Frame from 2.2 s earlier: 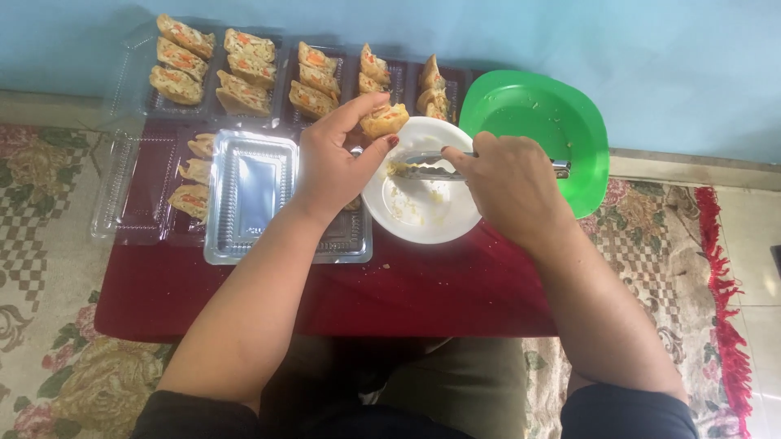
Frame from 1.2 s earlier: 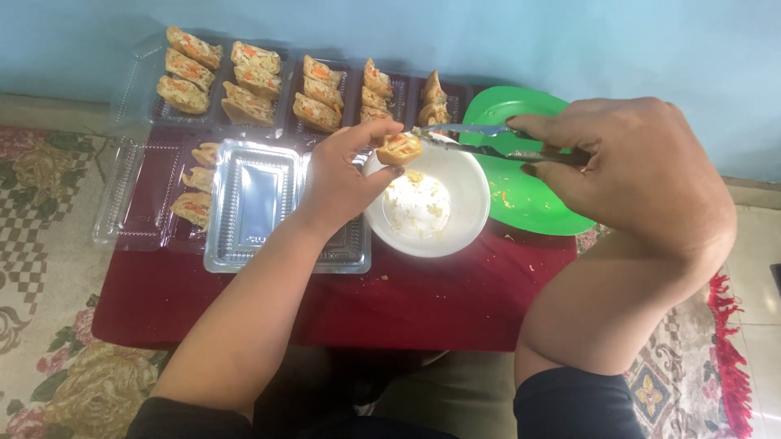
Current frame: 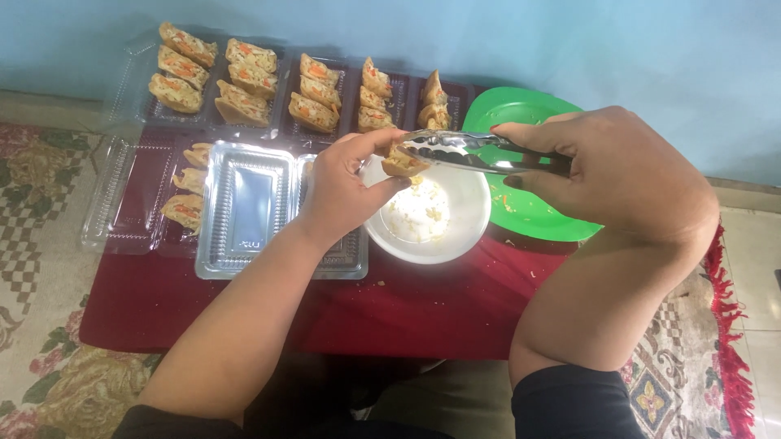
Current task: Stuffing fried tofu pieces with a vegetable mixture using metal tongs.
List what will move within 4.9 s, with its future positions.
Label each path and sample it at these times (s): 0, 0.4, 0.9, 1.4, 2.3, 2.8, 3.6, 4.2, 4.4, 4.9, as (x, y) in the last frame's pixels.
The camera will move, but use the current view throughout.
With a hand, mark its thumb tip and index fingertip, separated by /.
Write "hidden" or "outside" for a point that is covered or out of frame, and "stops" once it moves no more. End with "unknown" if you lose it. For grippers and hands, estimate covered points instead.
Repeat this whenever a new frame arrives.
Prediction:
metal tongs: (488, 152) (488, 149) (485, 164) (478, 169) (475, 171) (491, 158) (498, 160) (508, 155) (507, 157) (505, 161)
stuffed fried tofu piece: (404, 162) (405, 162) (402, 164) (402, 166) (402, 167) (399, 161) (394, 157) (383, 160) (385, 163) (383, 171)
left hand: (407, 187)/(403, 135) (404, 188)/(402, 138) (402, 187)/(404, 141) (400, 188)/(405, 143) (399, 190)/(405, 143) (399, 183)/(402, 149) (393, 181)/(393, 127) (393, 196)/(394, 136) (398, 193)/(400, 144) (389, 184)/(400, 157)
right hand: (527, 180)/(499, 137) (523, 179)/(498, 133) (521, 185)/(502, 149) (516, 191)/(495, 156) (514, 194)/(492, 159) (533, 186)/(515, 141) (536, 188)/(520, 141) (543, 187)/(528, 134) (543, 188)/(526, 139) (542, 189)/(527, 146)

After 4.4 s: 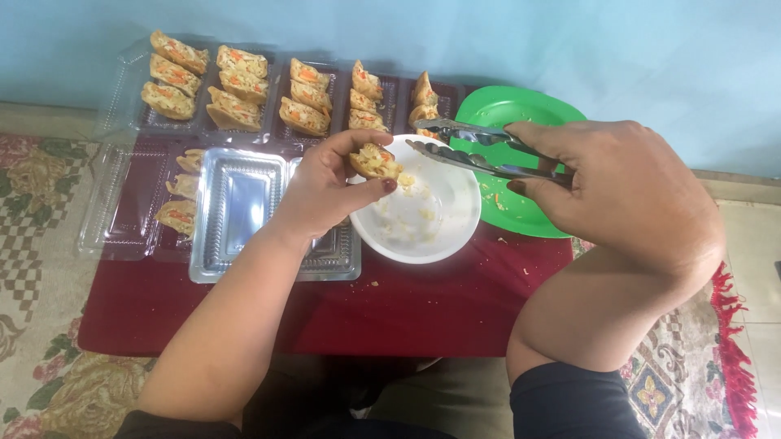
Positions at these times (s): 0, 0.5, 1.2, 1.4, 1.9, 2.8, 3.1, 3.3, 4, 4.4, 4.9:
metal tongs: (494, 152) (492, 156) (489, 159) (490, 159) (483, 167) (482, 170) (486, 168) (488, 167) (462, 179) (438, 197) (493, 187)
left hand: (388, 192)/(389, 143) (379, 183)/(389, 156) (384, 185)/(392, 148) (383, 178)/(393, 142) (387, 186)/(394, 155) (382, 172)/(392, 148) (378, 177)/(385, 156) (376, 173)/(381, 155) (372, 160)/(381, 147) (379, 168)/(379, 141) (384, 176)/(380, 158)
right hand: (531, 182)/(512, 134) (529, 183)/(514, 141) (526, 186)/(508, 140) (528, 187)/(509, 140) (521, 196)/(498, 144) (524, 197)/(497, 153) (527, 196)/(502, 147) (530, 197)/(506, 147) (472, 197)/(462, 176) (440, 185)/(426, 145) (402, 162)/(389, 158)

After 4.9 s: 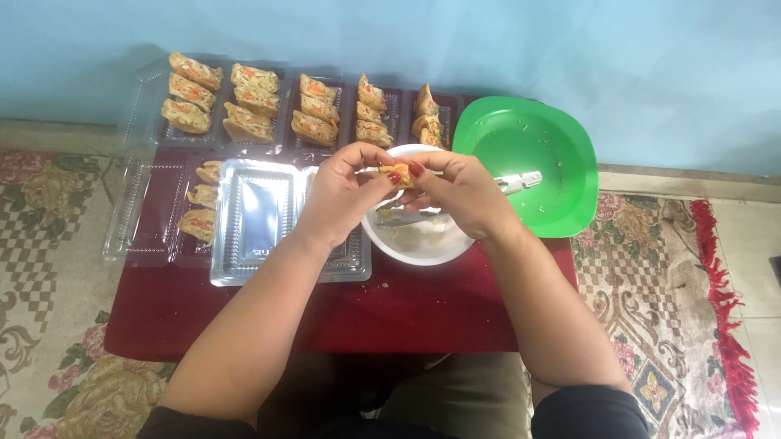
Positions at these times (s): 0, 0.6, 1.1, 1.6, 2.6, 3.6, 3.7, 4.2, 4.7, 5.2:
left hand: (398, 181)/(394, 164) (406, 185)/(401, 169) (413, 200)/(407, 170) (400, 192)/(401, 171) (403, 180)/(405, 163) (387, 183)/(397, 167) (384, 183)/(392, 166) (406, 208)/(412, 169) (403, 196)/(405, 158) (403, 198)/(404, 161)
right hand: (414, 168)/(401, 164) (407, 182)/(405, 168) (411, 181)/(409, 167) (414, 170)/(403, 168) (412, 175)/(412, 167) (406, 189)/(404, 172) (395, 198)/(399, 167) (416, 185)/(416, 171) (426, 159)/(415, 157) (431, 161)/(419, 159)

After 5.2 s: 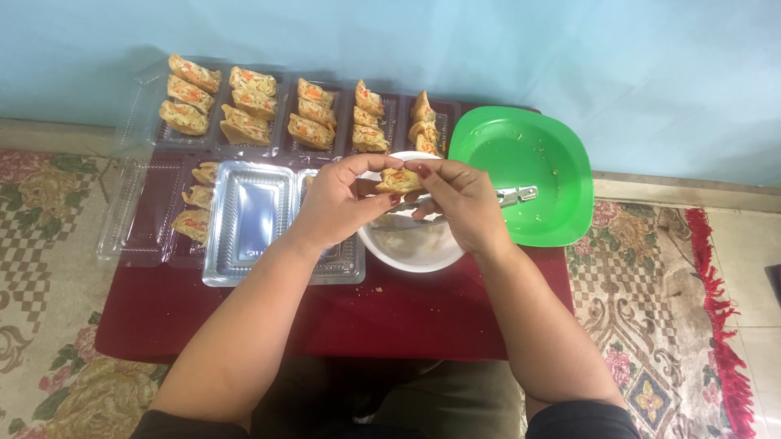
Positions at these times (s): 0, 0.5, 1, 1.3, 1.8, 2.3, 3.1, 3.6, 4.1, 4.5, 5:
stuffed fried tofu piece: (399, 180) (398, 183) (402, 191) (397, 185) (396, 186) (397, 187) (399, 186) (344, 195) (328, 240) stops
left hand: (395, 206)/(397, 170) (395, 207)/(396, 170) (398, 214)/(400, 177) (397, 208)/(398, 172) (396, 208)/(399, 172) (396, 210)/(399, 175) (393, 209)/(397, 169) (346, 211)/(341, 178) (320, 245)/(326, 230) (315, 250)/(325, 231) (319, 251)/(324, 225)
right hand: (424, 170)/(412, 168) (417, 172)/(410, 169) (408, 193)/(410, 175) (413, 178)/(409, 169) (412, 179)/(408, 170) (413, 182)/(409, 172) (419, 169)/(415, 161) (453, 198)/(461, 189) (465, 192)/(466, 189) stops

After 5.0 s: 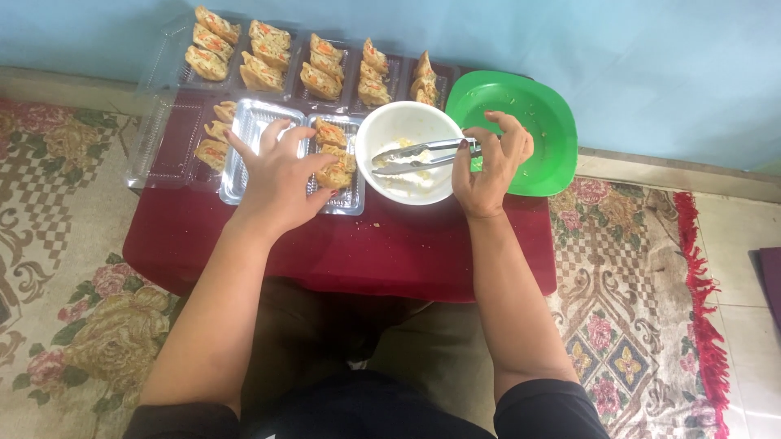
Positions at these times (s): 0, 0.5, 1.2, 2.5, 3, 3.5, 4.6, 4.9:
green plastic plate: (512, 133) (512, 133) (512, 133) (512, 133) (514, 115) stops
left hand: (325, 192)/(330, 166) (359, 109)/(332, 146) (323, 75)/(328, 80) (364, 109)/(354, 134) (364, 118)/(355, 143) (365, 117)/(356, 146) (363, 117)/(362, 130) (364, 120)/(362, 127)
right hand: (464, 140)/(464, 136) (454, 129)/(456, 143) (542, 104)/(534, 88) (512, 119)/(528, 98) (451, 183)/(459, 125) (443, 153)/(456, 100) (444, 163)/(451, 122) (462, 162)/(469, 114)

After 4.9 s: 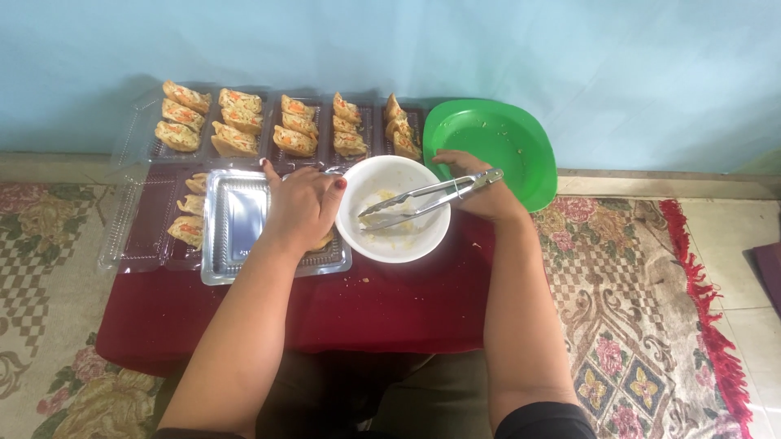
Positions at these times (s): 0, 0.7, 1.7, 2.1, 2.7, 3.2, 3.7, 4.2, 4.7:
metal tongs: (432, 196) (433, 206) (428, 205) (424, 196) (424, 171) (415, 168) (415, 172) (413, 170) (417, 165)
left hand: (342, 181)/(341, 184) (350, 185)/(336, 203) (345, 181)/(343, 200) (345, 181)/(340, 199) (355, 180)/(340, 183) (383, 277)/(383, 276) (365, 282)/(360, 298) (379, 213)/(364, 226) (373, 174)/(346, 193)
right hand: (443, 206)/(443, 159) (477, 220)/(462, 156) (425, 219)/(415, 187) (424, 215)/(410, 182) (421, 194)/(420, 153) (417, 190)/(421, 151) (415, 193)/(419, 155) (416, 192)/(419, 152) (419, 187)/(423, 147)

